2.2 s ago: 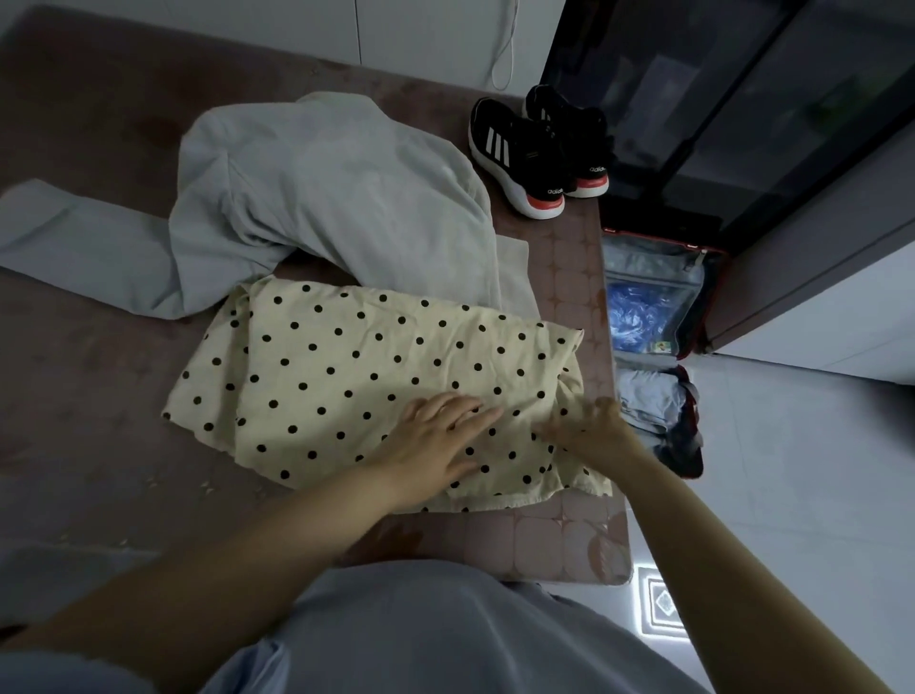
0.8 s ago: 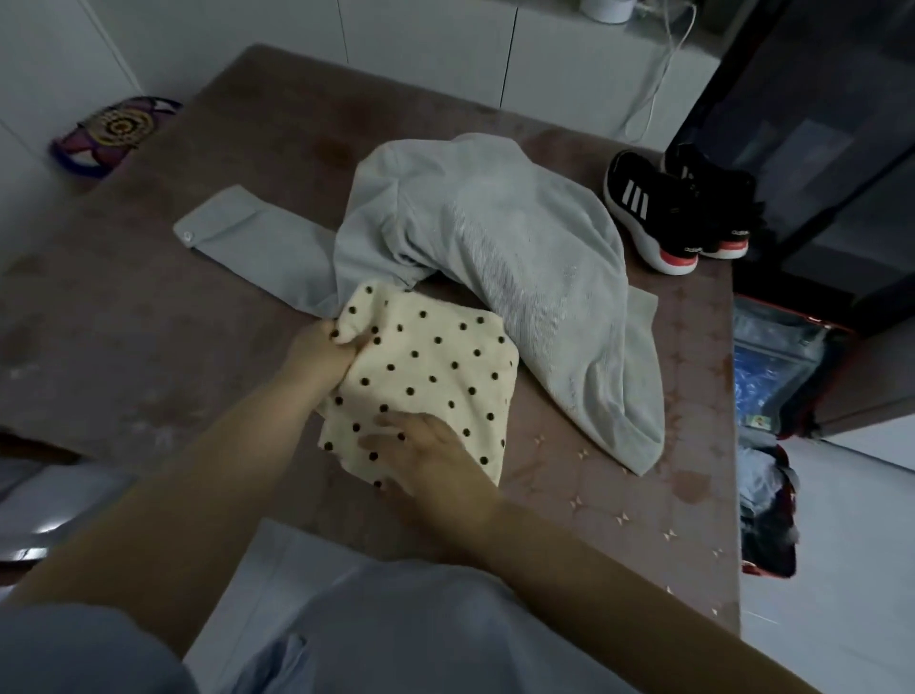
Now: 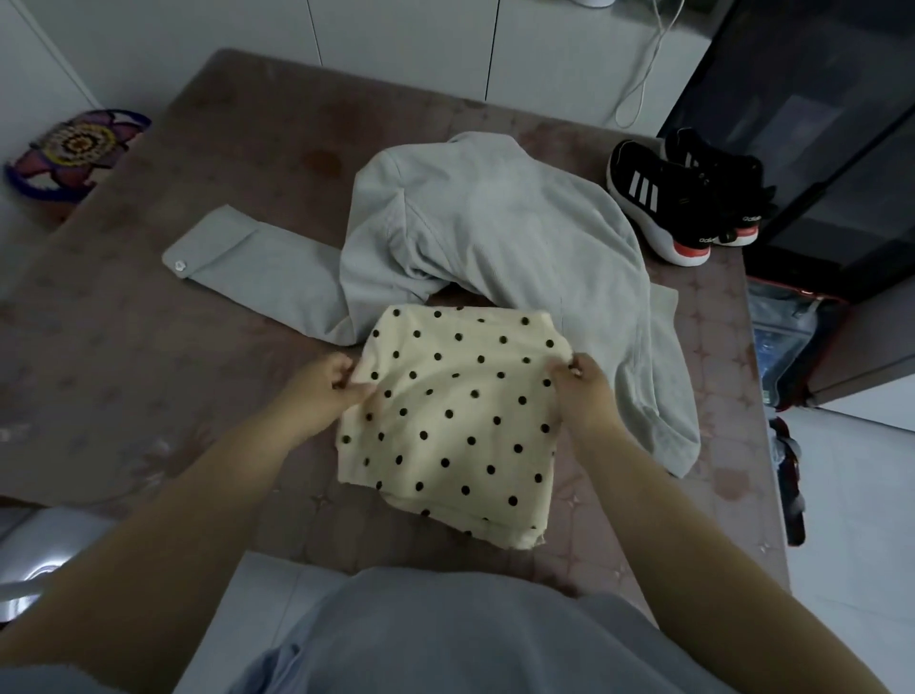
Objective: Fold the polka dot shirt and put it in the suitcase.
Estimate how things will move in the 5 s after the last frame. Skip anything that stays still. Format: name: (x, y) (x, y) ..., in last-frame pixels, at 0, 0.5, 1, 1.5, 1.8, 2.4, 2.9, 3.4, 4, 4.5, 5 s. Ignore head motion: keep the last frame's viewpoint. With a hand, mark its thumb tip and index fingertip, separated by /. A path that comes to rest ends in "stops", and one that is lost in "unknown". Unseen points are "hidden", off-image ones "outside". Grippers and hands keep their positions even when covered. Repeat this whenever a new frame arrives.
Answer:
cream polka dot shirt: (455, 418) (482, 426) (490, 431) (477, 418) (486, 407) (518, 405) (514, 407) (498, 411) (630, 506) (757, 527) (713, 487)
left hand: (379, 379)/(367, 373) (431, 387)/(408, 372) (456, 458)/(469, 412) (441, 542)/(465, 469) (455, 538)/(462, 450) (458, 416)/(448, 387) (478, 397)/(494, 368) (488, 400)/(440, 349) (702, 530)/(650, 509) (886, 516)/(840, 494) (756, 437)/(726, 429)
right hand: (558, 365)/(552, 367) (544, 443)/(550, 437) (602, 516)/(565, 470) (594, 544)/(543, 507) (586, 483)/(573, 455) (627, 406)/(615, 420) (611, 412)/(614, 425) (568, 426)/(598, 438) (829, 579)/(821, 556) outside (848, 467)/(838, 472)

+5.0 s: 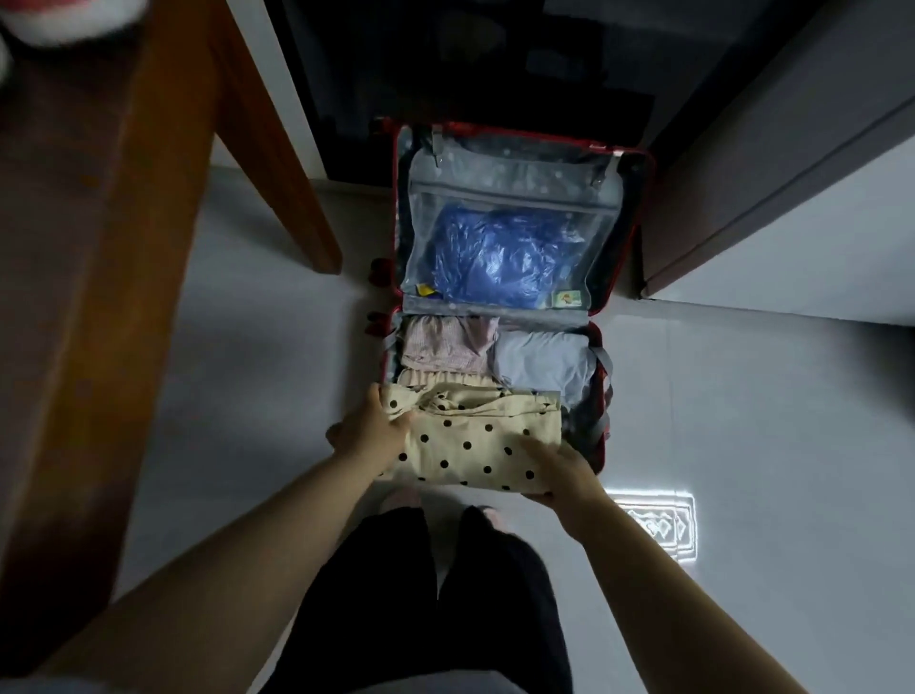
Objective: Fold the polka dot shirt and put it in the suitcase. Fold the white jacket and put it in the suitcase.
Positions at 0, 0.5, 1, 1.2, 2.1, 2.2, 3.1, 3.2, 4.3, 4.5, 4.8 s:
cream polka dot shirt: (472, 436) (445, 402) (442, 402) (442, 401) (442, 401) (442, 401) hidden hidden hidden hidden hidden
left hand: (409, 404)/(379, 394) (416, 380)/(395, 368) (430, 404)/(426, 380) (435, 401)/(426, 373) outside outside outside outside unknown
right hand: (517, 438)/(520, 440) (479, 393)/(493, 393) (459, 416)/(458, 389) (458, 412)/(460, 380) outside outside outside outside outside unknown

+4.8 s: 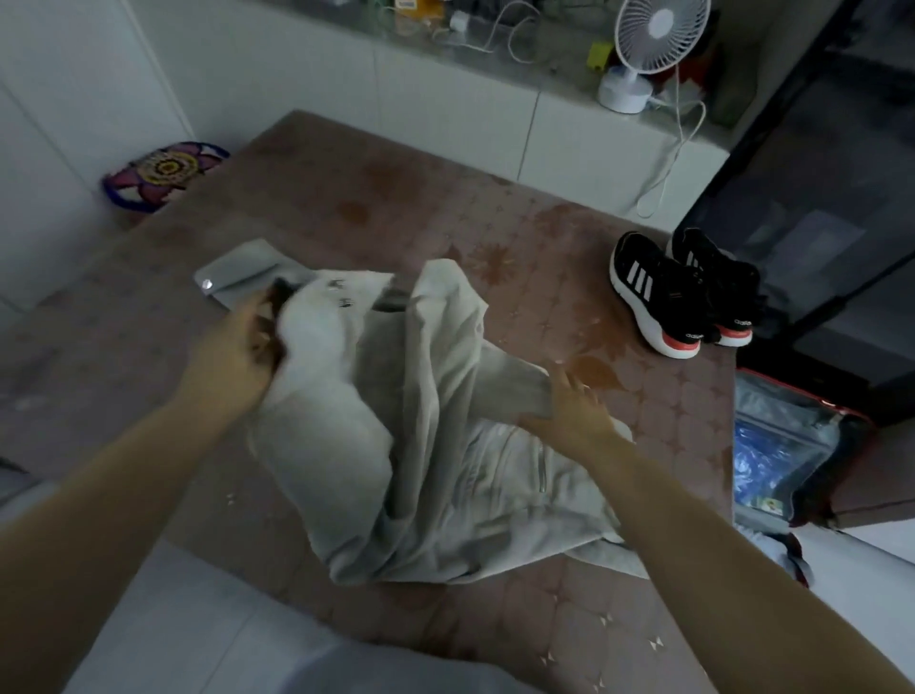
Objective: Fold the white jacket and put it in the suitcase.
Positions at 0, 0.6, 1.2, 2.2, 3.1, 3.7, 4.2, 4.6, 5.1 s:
white jacket: (429, 436) (501, 458) (543, 421) (500, 412) (462, 404) (462, 391) (444, 396) (424, 410) (519, 424)
left hand: (273, 345)/(278, 295) (389, 350)/(382, 336) (534, 223)/(553, 199) (433, 368)/(406, 353) (357, 291)/(327, 248) (550, 324)/(553, 309) (461, 297)/(464, 289) (430, 307)/(432, 295) (563, 310)/(556, 291)
right hand: (518, 416)/(542, 365) (685, 451)/(685, 459) (643, 558)/(653, 524) (579, 447)/(582, 457) (591, 400)/(622, 409) (567, 394)/(563, 378) (560, 336)/(548, 350) (477, 342)/(472, 338) (700, 342)/(726, 313)

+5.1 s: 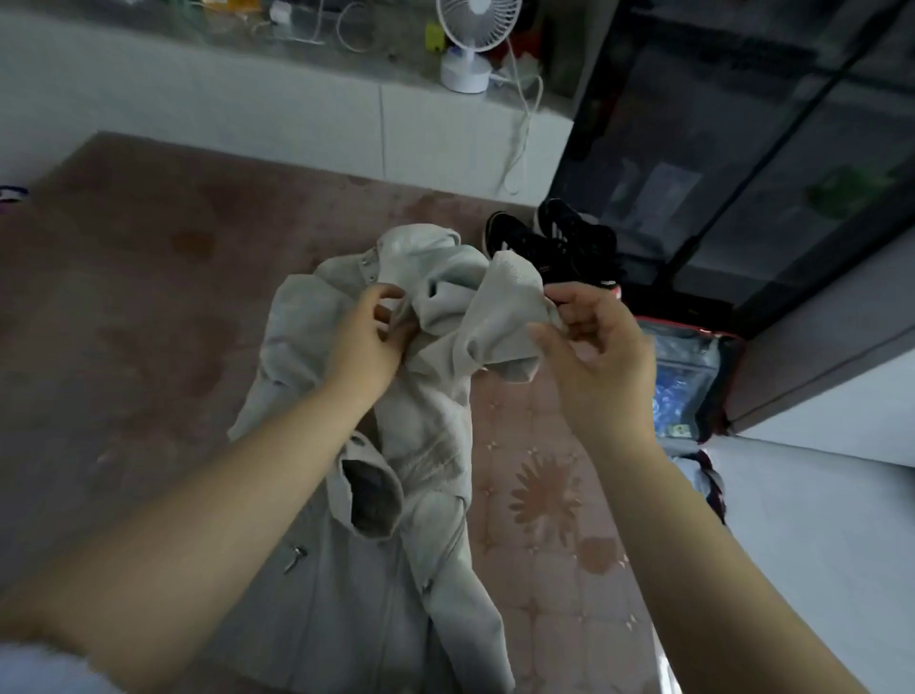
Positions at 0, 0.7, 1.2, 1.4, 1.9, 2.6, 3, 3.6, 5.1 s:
white jacket: (393, 451) (388, 451) (338, 442) (334, 446) (308, 436) (327, 422) (335, 436) (340, 443) (355, 452)
left hand: (422, 315)/(412, 296) (296, 365)/(266, 355) (201, 338)/(187, 337) (207, 364)/(191, 373) (194, 381)/(160, 353) (199, 318)/(189, 324) (230, 473)/(188, 441) (146, 437)/(159, 431) (220, 403)/(190, 371)
right hand: (541, 329)/(554, 296) (540, 490)/(555, 422) (562, 388)/(565, 376) (490, 386)/(505, 369) (427, 286)/(446, 279) (499, 297)/(512, 287) (453, 481)/(466, 483) (475, 442)/(479, 433) (484, 416)/(488, 425)

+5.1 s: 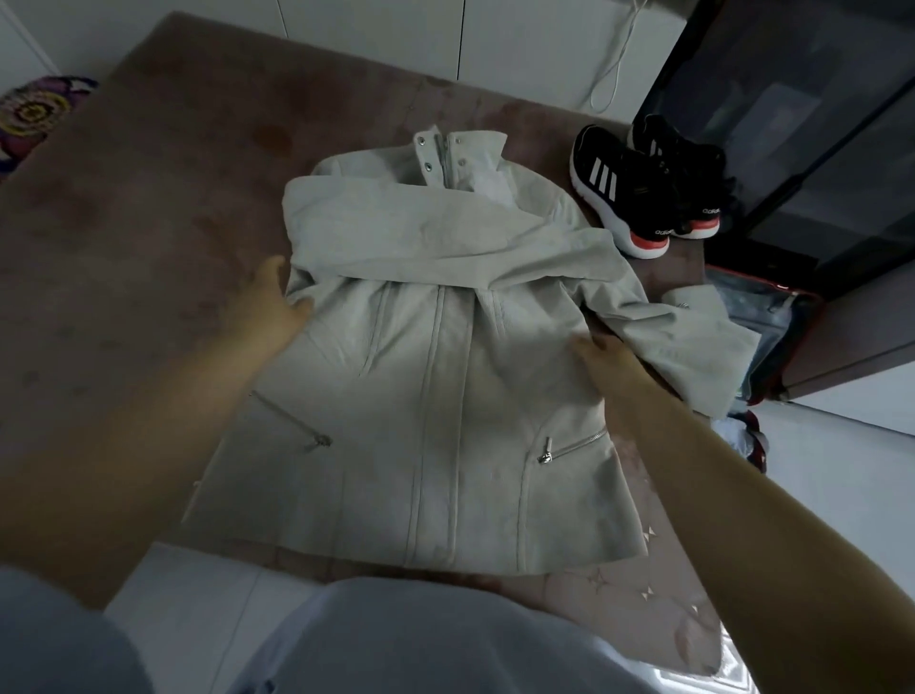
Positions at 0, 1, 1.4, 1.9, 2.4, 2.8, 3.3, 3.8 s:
white jacket: (436, 358) (445, 340) (448, 347) (495, 357) (459, 344) (454, 349) (450, 337) (447, 339)
left hand: (311, 297)/(281, 264) (383, 274)/(377, 221) (434, 310)/(428, 267) (582, 62)/(531, 46) (428, 394)/(428, 310) (429, 347)/(418, 324) (312, 203)/(301, 207) (341, 197)/(301, 213)
right hand: (568, 335)/(568, 346) (723, 359)/(743, 368) (759, 382)/(754, 374) (660, 224)/(625, 222) (618, 291)/(609, 256) (586, 268)/(569, 250) (612, 204)/(620, 178) (584, 246)/(586, 248)

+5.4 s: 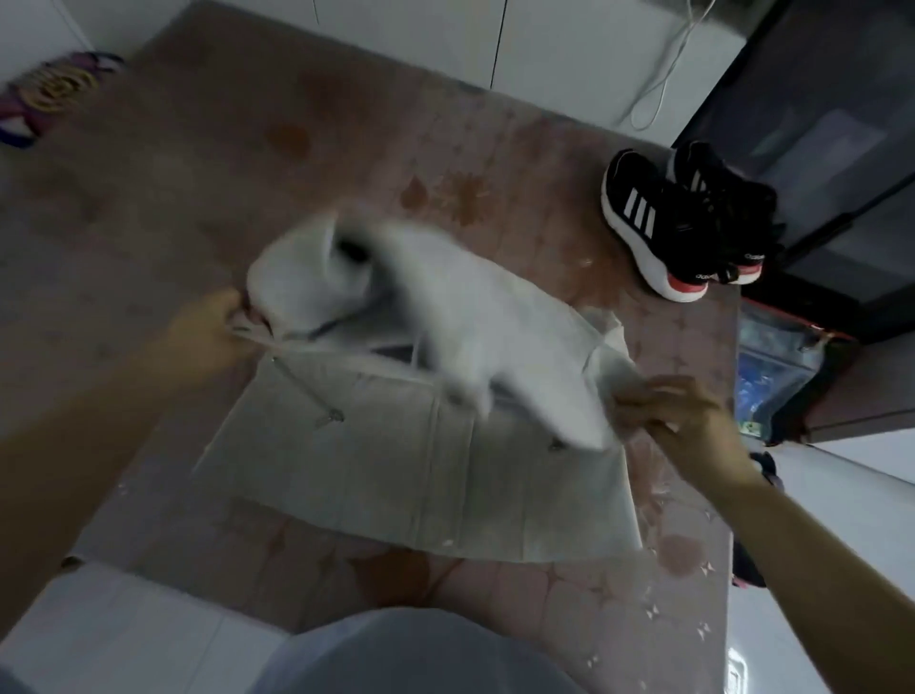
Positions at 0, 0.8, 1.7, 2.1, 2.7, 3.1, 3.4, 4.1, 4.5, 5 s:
white jacket: (436, 379) (426, 407) (476, 370) (481, 377) (478, 377) (385, 360) (358, 349) (340, 356) (345, 365) (422, 390)
left hand: (270, 344)/(269, 321) (238, 323)/(258, 295) (414, 272)/(411, 225) (504, 393)/(511, 333) (531, 428)/(534, 358) (303, 171)/(365, 219) (314, 282)/(256, 247) (313, 284)/(301, 197) (370, 290)/(375, 227) (381, 344)/(369, 301)
right hand: (649, 414)/(623, 413) (632, 405)/(639, 378) (627, 324)/(664, 301) (598, 391)/(637, 352) (610, 387)/(659, 377) (369, 287)/(381, 195) (236, 488)/(220, 414) (326, 391)/(373, 300) (348, 457)/(444, 405) (562, 402)/(584, 387)

